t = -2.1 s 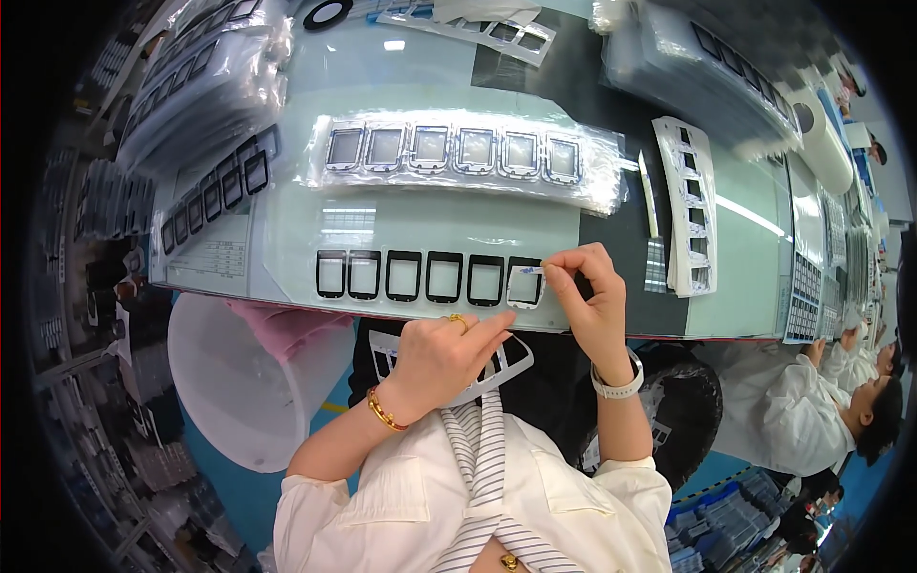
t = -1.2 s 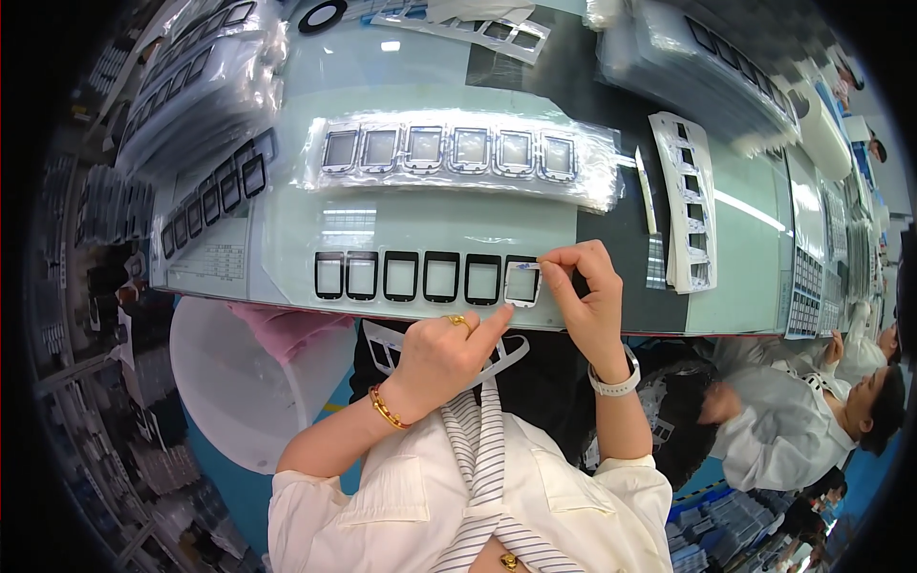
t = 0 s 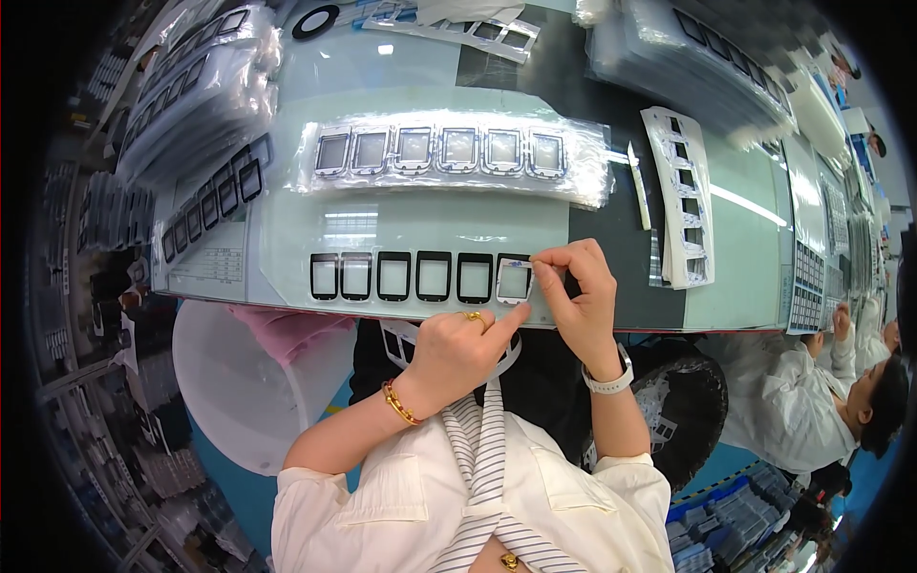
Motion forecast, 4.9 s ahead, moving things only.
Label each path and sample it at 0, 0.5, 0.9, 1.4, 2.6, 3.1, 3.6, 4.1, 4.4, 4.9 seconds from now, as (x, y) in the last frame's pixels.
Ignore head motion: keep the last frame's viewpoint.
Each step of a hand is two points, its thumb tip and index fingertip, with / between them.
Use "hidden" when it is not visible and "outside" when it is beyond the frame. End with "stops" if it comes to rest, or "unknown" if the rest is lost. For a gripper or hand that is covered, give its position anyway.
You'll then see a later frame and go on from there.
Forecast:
white adhesive frame sticker: (513, 281) (510, 279) (511, 280) (510, 281) (471, 284) stops
white adhesive frame sticker: hidden hidden hidden hidden (467, 362) (487, 289) (479, 280) stops
white backing strip with cutouts: (451, 361) (460, 366) (462, 365) (461, 365) (440, 379) (437, 375) (434, 366) stops
left hand: (495, 331)/(521, 309) (498, 329)/(503, 304) (498, 306)/(498, 265) (498, 300)/(499, 258) (449, 330)/(445, 329) (457, 332)/(455, 325) (465, 332)/(465, 313) (467, 333)/(468, 312) (467, 330)/(473, 306) (478, 328)/(490, 307)
right hand: (539, 264)/(541, 261) (538, 265)/(538, 256) (538, 260)/(537, 254) (556, 279)/(537, 262) (488, 335)/(485, 326) (517, 276)/(520, 275) (504, 260)/(508, 256) stops

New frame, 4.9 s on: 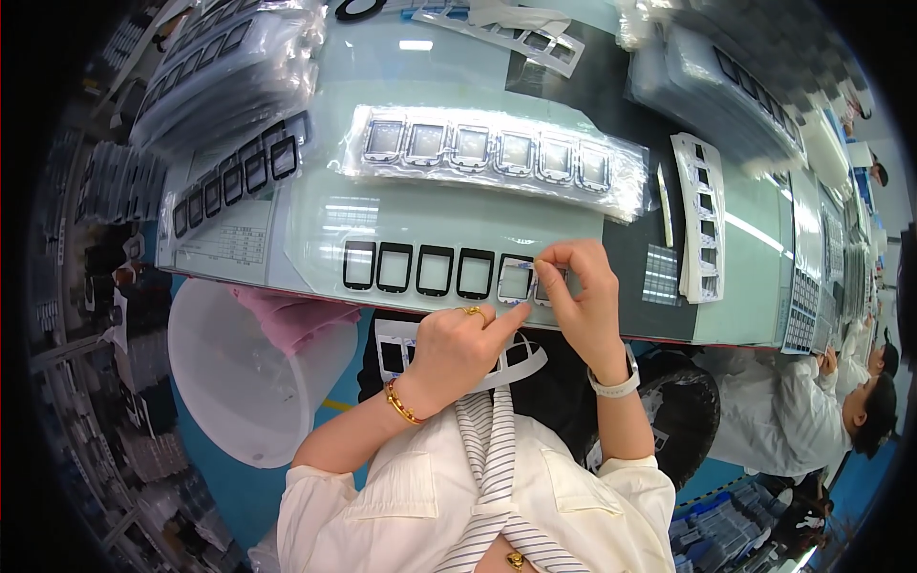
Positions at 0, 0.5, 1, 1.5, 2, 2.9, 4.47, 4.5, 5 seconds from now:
white adhesive frame sticker: hidden hidden hidden (480, 361) (483, 281) (477, 277) stops
white backing strip with cutouts: (467, 361) (468, 363) (476, 374) (463, 378) (452, 366) (448, 359) (447, 364) (447, 364) (459, 368)
left hand: (509, 328)/(524, 308) (497, 314)/(499, 284) (496, 328)/(498, 291) (466, 336)/(463, 330) (454, 323)/(448, 317) (463, 324)/(462, 307) (483, 319)/(487, 307) (483, 319)/(487, 307) (480, 332)/(476, 303)
right hand: (542, 266)/(545, 261) (540, 258)/(542, 252) (524, 334)/(517, 312) (504, 336)/(500, 326) (512, 269)/(514, 267) (504, 259)/(507, 255) (502, 253)/(503, 247) (501, 254)/(503, 247) (502, 306)/(496, 282)

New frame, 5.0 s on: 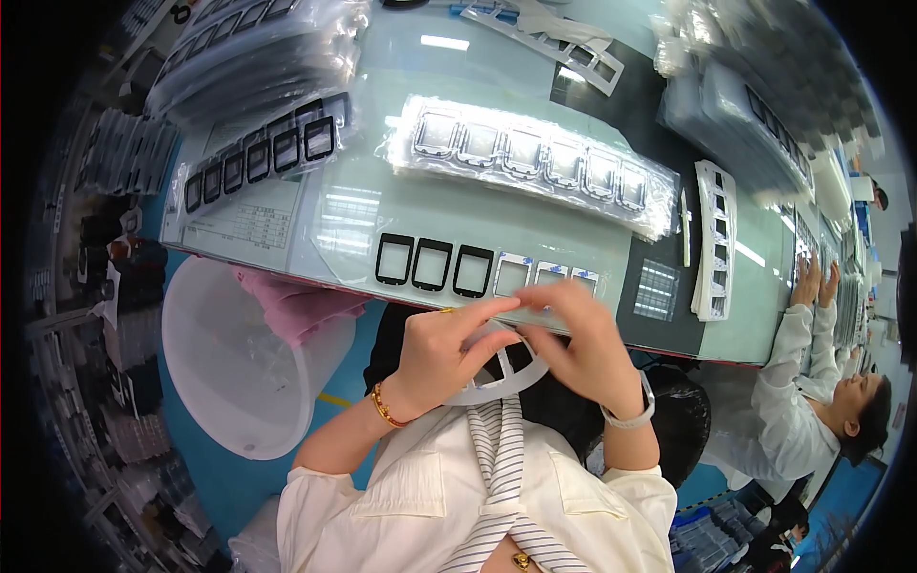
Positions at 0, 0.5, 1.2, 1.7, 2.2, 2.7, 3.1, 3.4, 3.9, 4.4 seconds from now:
white adhesive frame sticker: hidden (486, 355) (489, 278) (478, 273) stops
white backing strip with cutouts: (490, 371) (472, 372) (461, 360) (460, 356) (458, 352) (461, 353) (471, 358) (471, 358) (471, 359) (462, 359)
left hand: (512, 336)/(511, 308) (467, 339)/(465, 329) (455, 323)/(453, 314) unknown
right hand: (537, 312)/(535, 289) (517, 334)/(509, 321) (516, 260)/(519, 259) (504, 254)/(509, 251) (503, 255)/(507, 251) (503, 257)/(507, 253) (504, 260)/(507, 255) (502, 256)/(504, 249) (505, 253)/(502, 236) (496, 332)/(491, 321)

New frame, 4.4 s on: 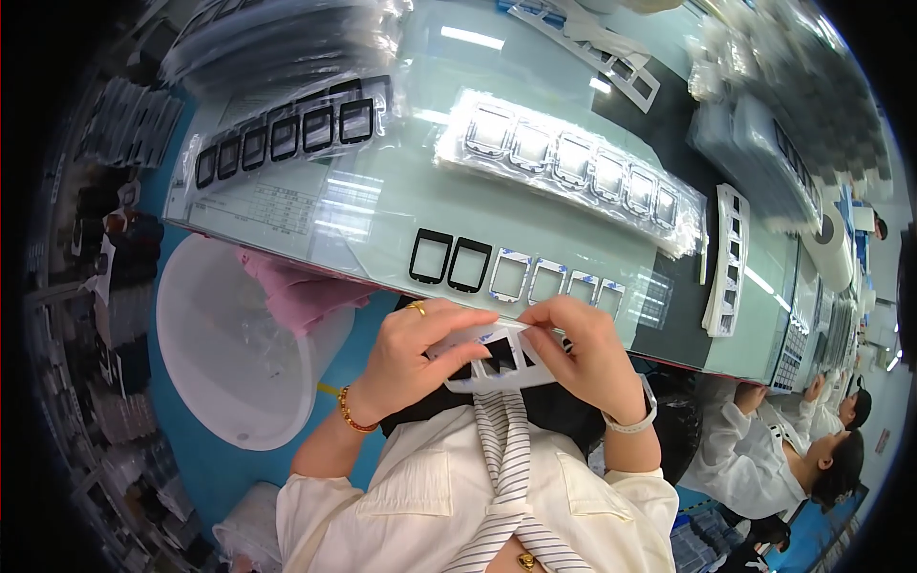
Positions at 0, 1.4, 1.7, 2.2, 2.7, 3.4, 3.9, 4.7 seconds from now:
white adhesive frame sticker: (497, 354) (472, 269) stops
white backing strip with cutouts: (494, 362) (456, 347) (455, 345) (457, 345) (461, 350) (462, 350) (459, 357) (457, 356)
left hand: (483, 348)/(490, 314) (448, 315)/(455, 298) (448, 313)/(455, 296) (451, 315)/(462, 294) (463, 316)/(476, 295) (462, 313)/(475, 294) (464, 321)/(472, 300) (444, 336)/(441, 333)
right hand: (528, 337)/(524, 325) (507, 255)/(508, 252) (505, 255)/(507, 253) (503, 257)/(507, 253) (502, 257)/(506, 252) (503, 247)/(499, 236) (525, 286)/(498, 264) (469, 333)/(463, 321)

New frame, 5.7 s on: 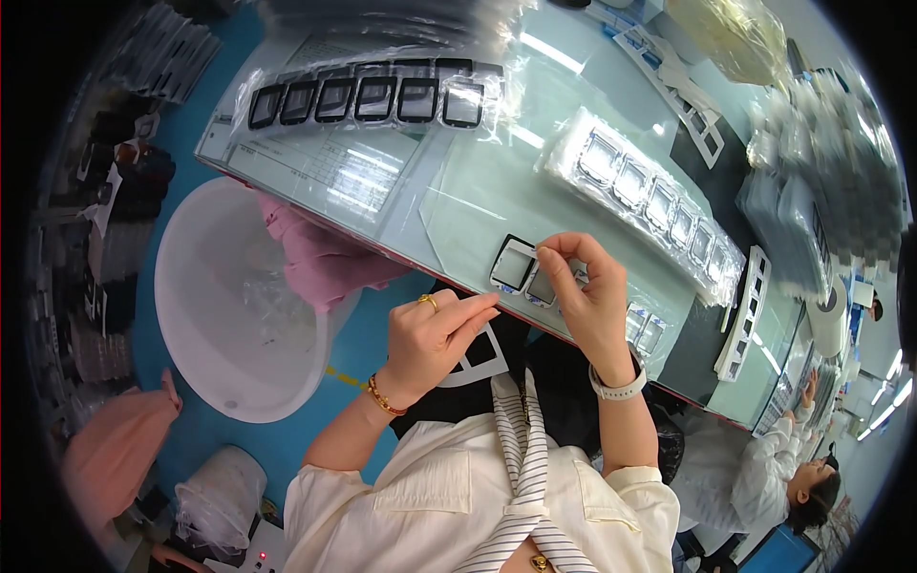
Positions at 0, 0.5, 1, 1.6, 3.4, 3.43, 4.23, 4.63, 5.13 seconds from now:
white backing strip with cutouts: (477, 357) (477, 356) (475, 358) (480, 361) (627, 422) (641, 423) hidden hidden hidden
clear plastic film strip: hidden hidden hidden hidden hidden hidden (286, 200) (279, 189) (512, 225)
left hand: (487, 311)/(494, 296) (489, 312)/(497, 294) (484, 305)/(496, 290) (487, 309)/(502, 291) (555, 384)/(562, 364) (511, 340)/(511, 323) (254, 180)/(262, 183) (247, 176)/(246, 171) (497, 250)/(482, 246)
right hand: (542, 253)/(544, 249) (542, 254)/(545, 249) (541, 255)/(546, 250) (542, 256)/(545, 250) (591, 425)/(586, 400) (595, 413)/(585, 395) (710, 434)/(715, 429) (731, 374)/(733, 366) (520, 189)/(569, 200)

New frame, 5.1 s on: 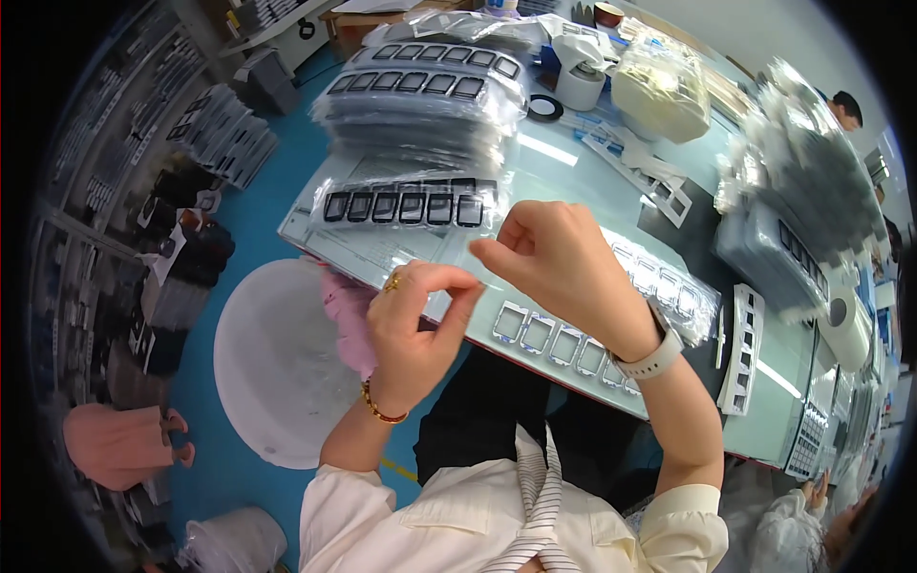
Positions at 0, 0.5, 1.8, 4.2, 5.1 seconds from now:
clear plastic film strip: (479, 272) (630, 298) (749, 320) (567, 352) (568, 353)
left hand: (472, 288)/(459, 281) (478, 310)/(482, 286) (610, 321)/(616, 324) (474, 328)/(470, 314) (521, 377)/(513, 304)
right hand: (479, 251)/(516, 258) (755, 276)/(758, 273) (886, 368)/(882, 365) (650, 383)/(656, 380) (607, 403)/(648, 363)

